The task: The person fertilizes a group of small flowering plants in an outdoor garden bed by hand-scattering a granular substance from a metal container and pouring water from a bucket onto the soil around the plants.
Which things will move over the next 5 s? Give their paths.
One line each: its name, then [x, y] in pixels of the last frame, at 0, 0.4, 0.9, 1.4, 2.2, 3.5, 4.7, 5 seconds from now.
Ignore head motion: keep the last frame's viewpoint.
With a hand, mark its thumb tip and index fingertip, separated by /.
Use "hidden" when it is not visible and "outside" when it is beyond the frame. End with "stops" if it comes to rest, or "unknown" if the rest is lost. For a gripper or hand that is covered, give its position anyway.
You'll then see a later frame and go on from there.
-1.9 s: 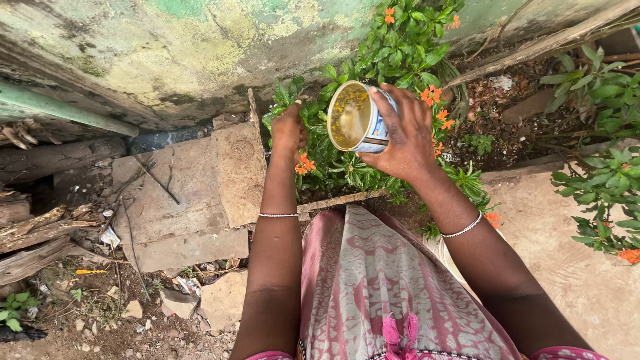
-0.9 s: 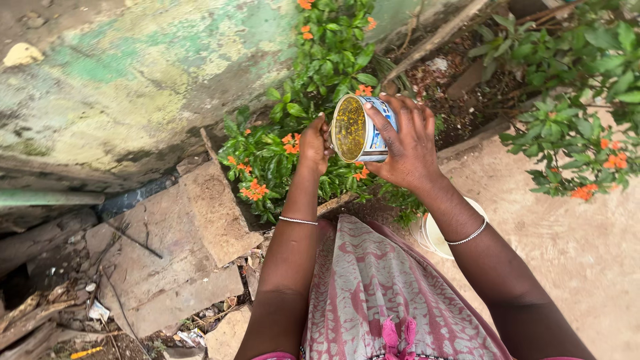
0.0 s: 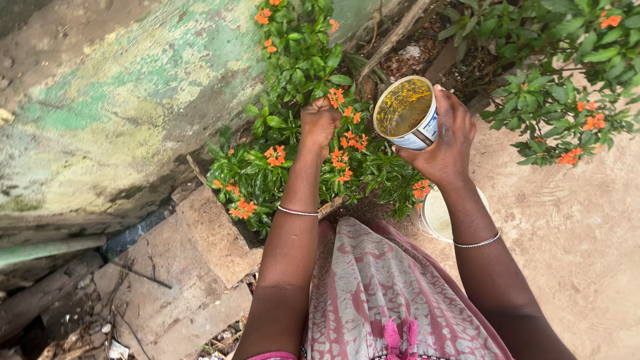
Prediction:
white and blue labeled tub: [410, 114] [406, 120] [414, 114] [427, 105] [439, 105] [456, 135] [431, 153] [410, 143]
left hand: [338, 116]/[326, 118] [360, 111]/[356, 119] [376, 109]/[387, 111] [381, 76]/[379, 84] [383, 93]/[386, 107] [407, 119]/[409, 132] [353, 121]/[351, 118] [346, 126]/[341, 126]
right hand: [399, 151]/[439, 87] [397, 155]/[427, 94] [407, 149]/[432, 90] [414, 140]/[454, 80] [421, 141]/[471, 83] [440, 164]/[485, 117] [415, 186]/[471, 132] [398, 177]/[445, 120]

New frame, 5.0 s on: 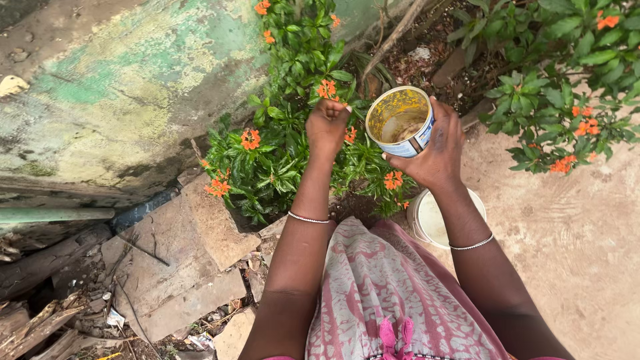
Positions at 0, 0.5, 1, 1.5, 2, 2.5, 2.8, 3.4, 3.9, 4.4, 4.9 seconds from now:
white and blue labeled tub: [402, 122] [364, 86] [319, 38] [296, 9] [296, 9] outside outside outside outside outside outside
left hand: [344, 109]/[339, 109] [324, 83]/[324, 95] [299, 39]/[301, 57] [247, 24]/[251, 41] [251, 17]/[251, 34] outside outside outside outside outside outside
right hand: [390, 157]/[435, 98] [359, 122]/[389, 53] [323, 74]/outside [305, 54]/outside [304, 48]/outside outside outside outside outside outside outside

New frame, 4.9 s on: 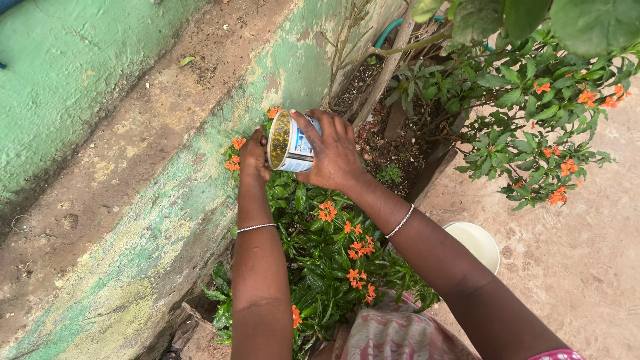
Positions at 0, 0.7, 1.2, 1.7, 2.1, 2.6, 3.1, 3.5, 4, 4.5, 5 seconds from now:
white and blue labeled tub: [294, 142] [296, 141] [307, 142] [317, 146] [303, 130] [338, 142] [298, 131] [328, 149] [340, 170] [361, 196] [366, 235]
left hand: [259, 125]/[262, 140] [262, 136]/[252, 140] [258, 130]/[258, 144] [261, 144]/[252, 147] [274, 114]/[289, 116] [276, 128]/[270, 133] [250, 119]/[260, 133] [228, 134]/[227, 137] [266, 180]/[253, 185] [321, 189]/[325, 198] [327, 213]/[331, 210]
right hand: [303, 175]/[296, 110] [305, 173]/[298, 111] [314, 175]/[312, 115] [324, 181]/[325, 116] [315, 166]/[310, 97] [343, 173]/[346, 110] [309, 167]/[304, 96] [329, 183]/[340, 115] [345, 208]/[351, 140] [369, 229]/[367, 168] [376, 268]/[368, 208]

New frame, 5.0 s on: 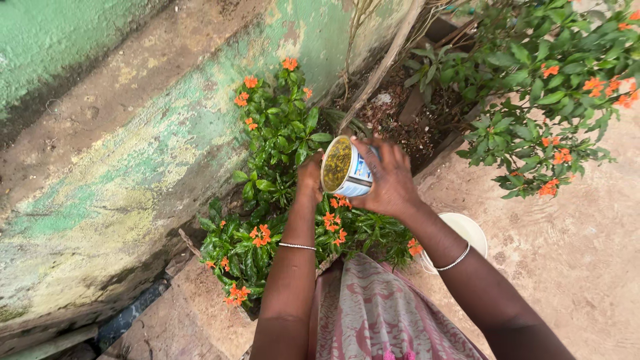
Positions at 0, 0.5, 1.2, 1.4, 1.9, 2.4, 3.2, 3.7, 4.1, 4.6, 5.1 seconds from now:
white and blue labeled tub: [349, 167] [371, 179] [383, 174] [388, 180] [388, 186] [331, 199] [302, 198] [318, 196] [290, 219] [288, 214] [285, 212]
left hand: [321, 152]/[326, 152] [321, 167]/[313, 174] [331, 155]/[326, 169] [337, 161]/[329, 169] [327, 175]/[315, 178] [296, 183]/[299, 188] [278, 192]/[279, 198] [261, 196]/[254, 206] [266, 199]/[269, 212] [210, 210]/[211, 224] [224, 238]/[213, 246]
right hand: [354, 202]/[355, 138] [373, 215]/[382, 151] [383, 209]/[399, 147] [384, 214]/[406, 154] [384, 220]/[407, 159] [341, 230]/[336, 171] [317, 226]/[298, 173] [330, 222]/[317, 169] [310, 240]/[280, 198] [305, 238]/[280, 189] [306, 240]/[279, 187]

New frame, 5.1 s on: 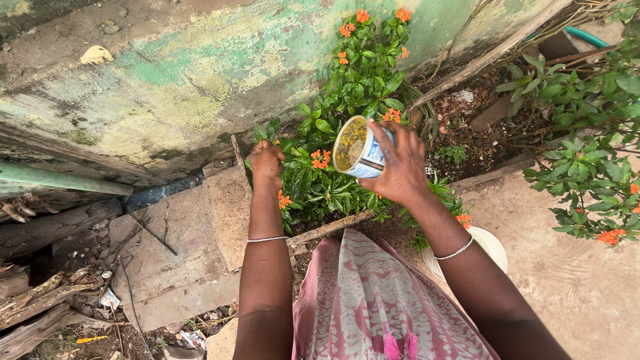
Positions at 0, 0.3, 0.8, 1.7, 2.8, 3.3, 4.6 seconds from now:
white and blue labeled tub: [362, 148] [333, 145] [372, 127] [404, 138] [470, 162] [479, 172] [490, 174]
left hand: [280, 149]/[269, 151] [302, 125]/[300, 136] [252, 77]/[250, 89] [361, 124]/[355, 137] [420, 136]/[412, 151] [443, 117]/[428, 114] [447, 121]/[448, 131]
right hand: [364, 185]/[372, 120] [341, 178]/[332, 117] [368, 167]/[389, 99] [392, 171]/[425, 113] [451, 193]/[503, 142] [458, 203]/[513, 155] [464, 204]/[525, 159]

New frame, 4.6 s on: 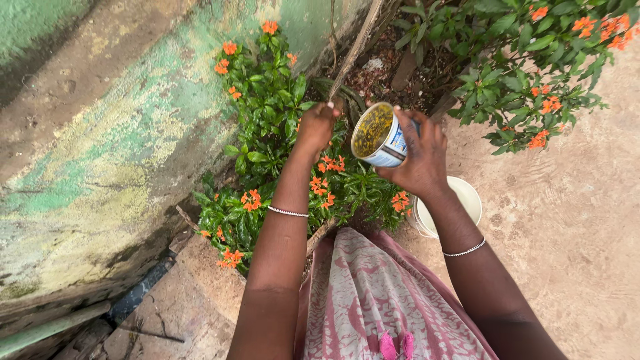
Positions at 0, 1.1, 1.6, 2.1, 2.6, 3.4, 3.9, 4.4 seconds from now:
white and blue labeled tub: [382, 136] [369, 140] [351, 150] [338, 157] [342, 146] [245, 178] [265, 157] [261, 182]
left hand: [330, 106]/[338, 114] [318, 141]/[312, 147] [317, 137]/[325, 142] [315, 141]/[324, 145] [283, 151]/[279, 170] [222, 172]/[233, 177] [158, 176]/[168, 193] [198, 188]/[202, 191]
right hand: [380, 172]/[398, 109] [369, 173]/[376, 112] [358, 182]/[356, 122] [343, 185]/[336, 131] [351, 178]/[346, 119] [271, 200]/[228, 158] [286, 186]/[256, 129] [286, 208]/[251, 156]

